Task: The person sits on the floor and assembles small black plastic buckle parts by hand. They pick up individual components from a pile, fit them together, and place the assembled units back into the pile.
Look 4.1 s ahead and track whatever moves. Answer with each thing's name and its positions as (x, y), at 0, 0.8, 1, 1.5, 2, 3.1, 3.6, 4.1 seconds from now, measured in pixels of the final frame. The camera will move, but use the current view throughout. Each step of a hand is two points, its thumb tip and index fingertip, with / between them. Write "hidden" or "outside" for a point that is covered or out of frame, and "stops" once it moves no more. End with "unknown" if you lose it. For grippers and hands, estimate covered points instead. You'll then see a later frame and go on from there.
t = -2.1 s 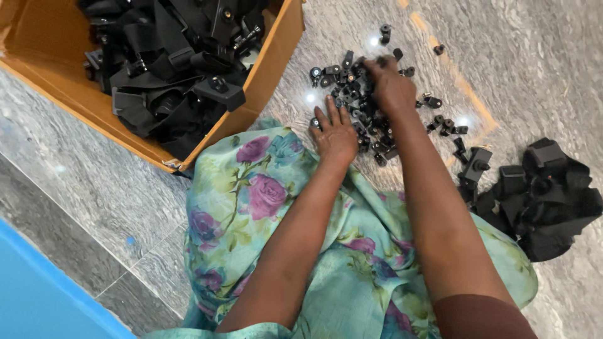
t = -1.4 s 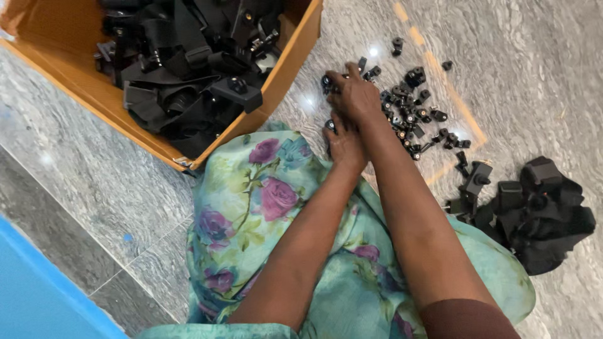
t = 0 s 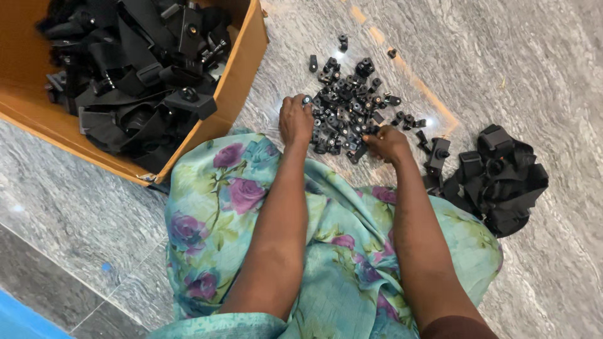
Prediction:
black rectangular strap mount: (438, 153) (438, 153) (438, 153) (438, 153) (464, 137) (459, 153) stops
left hand: (308, 105)/(302, 97) (365, 185)/(364, 178) (345, 191)/(337, 186) (340, 191)/(327, 184) (338, 193)/(324, 186) (328, 182)/(321, 181) (332, 183)/(323, 179) (309, 142)/(309, 135)
right hand: (364, 138)/(375, 147) (384, 125)/(386, 113) (413, 121)/(412, 117) (416, 129)/(419, 117) (455, 128)/(453, 125) (355, 137)/(358, 127) (378, 140)/(376, 134) (379, 151)/(386, 135)

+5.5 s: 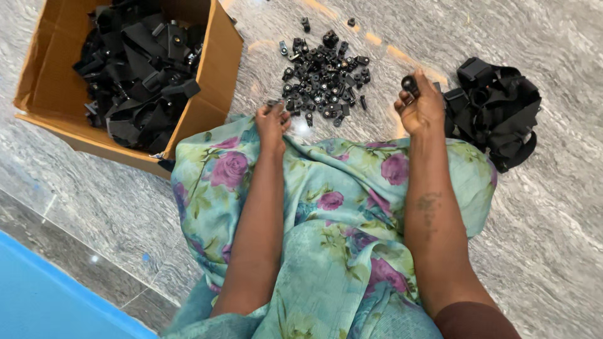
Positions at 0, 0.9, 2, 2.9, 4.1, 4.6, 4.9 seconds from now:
small black plastic buckle part: (410, 85) hidden hidden hidden (326, 116) (316, 121) (314, 123)
left hand: (282, 104)/(274, 103) (278, 105)/(275, 101) (289, 119)/(288, 114) (301, 105)/(309, 94) (319, 123)/(330, 110) (306, 127)/(313, 115) (307, 129)/(314, 119)
right hand: (418, 71)/(414, 80) (360, 126)/(360, 123) (353, 126)/(351, 122) (346, 128)/(345, 121) (333, 118)/(333, 108) (321, 128)/(319, 114) (318, 131)/(318, 121)

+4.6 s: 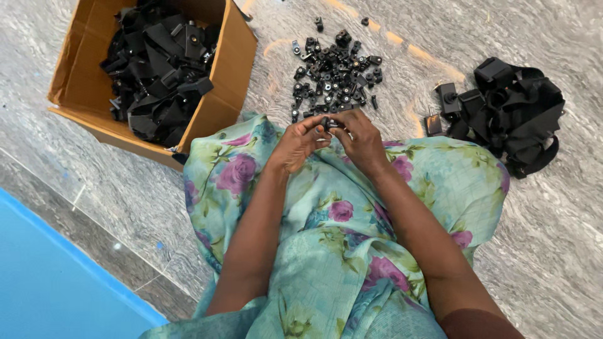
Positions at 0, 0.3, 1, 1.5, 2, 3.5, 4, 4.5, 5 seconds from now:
small black plastic buckle part: (329, 123) (327, 126) (324, 139) (322, 145) (318, 141) (335, 126) hidden hidden hidden
left hand: (319, 129)/(326, 117) (320, 131)/(328, 121) (323, 133)/(315, 139) (318, 129)/(311, 143) (310, 122)/(312, 153) (309, 110)/(297, 95) (226, 98)/(222, 85) (211, 99)/(211, 86) (222, 95)/(226, 85)
right hand: (333, 131)/(331, 117) (330, 134)/(330, 124) (326, 147)/(328, 143) (322, 151)/(323, 148) (319, 147)/(324, 140) (341, 116)/(337, 125) (332, 157)/(331, 156) (340, 114)/(345, 117) (297, 122)/(293, 115)

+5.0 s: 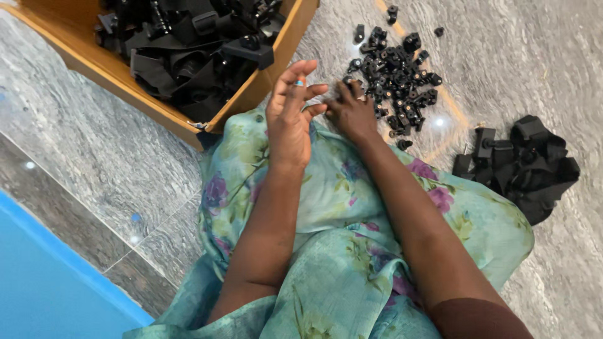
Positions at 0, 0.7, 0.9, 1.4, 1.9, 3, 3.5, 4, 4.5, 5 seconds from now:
black buckle part with metal nut: hidden hidden hidden hidden (404, 140) (393, 150) (397, 144) (393, 145) (395, 144) (374, 145)
left hand: (301, 80)/(304, 65) (330, 89)/(336, 75) (327, 90)/(333, 77) (329, 88)/(334, 74) (385, 131)/(390, 116) (384, 150)/(382, 141) (388, 147)/(394, 139) (390, 142)/(391, 136) (371, 119)/(376, 127) (376, 124)/(360, 150)
right hand: (333, 113)/(330, 103) (359, 144)/(352, 137) (349, 143)/(346, 140) (363, 105)/(358, 98) (408, 152)/(404, 135) (400, 161)/(398, 143) (391, 156)/(400, 138) (385, 154)/(395, 137) (415, 139)/(385, 147) (387, 146)/(374, 156)

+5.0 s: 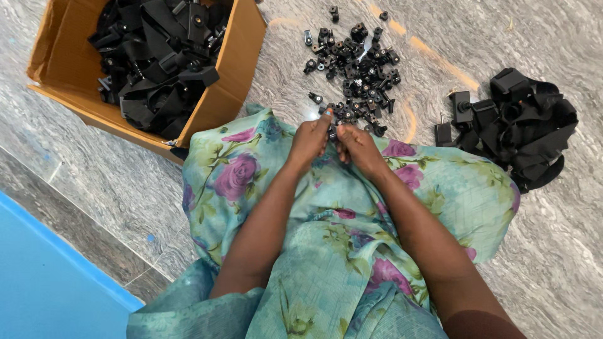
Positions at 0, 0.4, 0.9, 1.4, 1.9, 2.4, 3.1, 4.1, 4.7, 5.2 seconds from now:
black buckle part with metal nut: (334, 132) (331, 132) (336, 142) (334, 136) (333, 130) (338, 127) (338, 125) (337, 124) (341, 124) (350, 113)
left hand: (329, 112)/(326, 141) (322, 111)/(325, 137) (332, 117)/(330, 133) (334, 121)/(331, 146) (326, 111)/(331, 138) (334, 112)/(331, 133) (331, 108)/(332, 125) (331, 110)/(333, 135) (331, 110)/(342, 119) (334, 115)/(340, 117)
right hand: (341, 129)/(338, 143) (330, 140)/(338, 137) (342, 129)/(339, 149) (340, 135)/(341, 149) (332, 144)/(342, 128) (339, 133)/(339, 129) (340, 141)/(345, 121) (346, 133)/(346, 116) (339, 134)/(343, 116) (354, 124)/(361, 105)

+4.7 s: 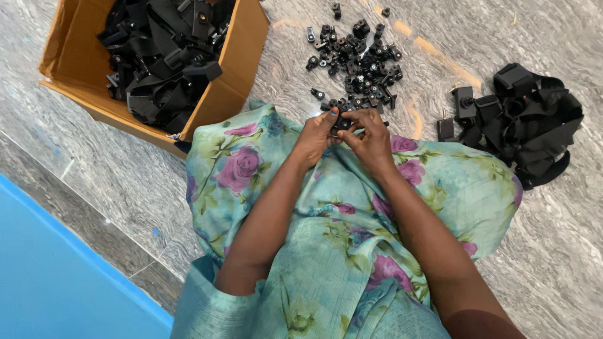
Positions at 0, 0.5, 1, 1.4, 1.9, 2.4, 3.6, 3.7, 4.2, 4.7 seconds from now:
black buckle part with metal nut: (342, 123) (351, 112) (345, 114) (345, 114) (351, 117) (353, 117) (354, 119) (352, 114) (350, 114) (355, 112)
left hand: (332, 110)/(344, 119) (335, 115)/(342, 117) (339, 121)/(341, 116) (340, 123)/(339, 119) (344, 126)/(344, 120) (343, 124)/(346, 117) (338, 115)/(341, 108) (342, 116)/(344, 108) (346, 119)/(345, 112) (348, 121)/(346, 111)
right hand: (340, 133)/(344, 115) (355, 123)/(362, 104) (356, 121)/(352, 119) (353, 122)/(351, 114) (356, 121)/(356, 115) (361, 118)/(361, 117) (363, 119)/(359, 109) (361, 119)/(357, 107) (358, 120)/(356, 111) (361, 122)/(360, 108)

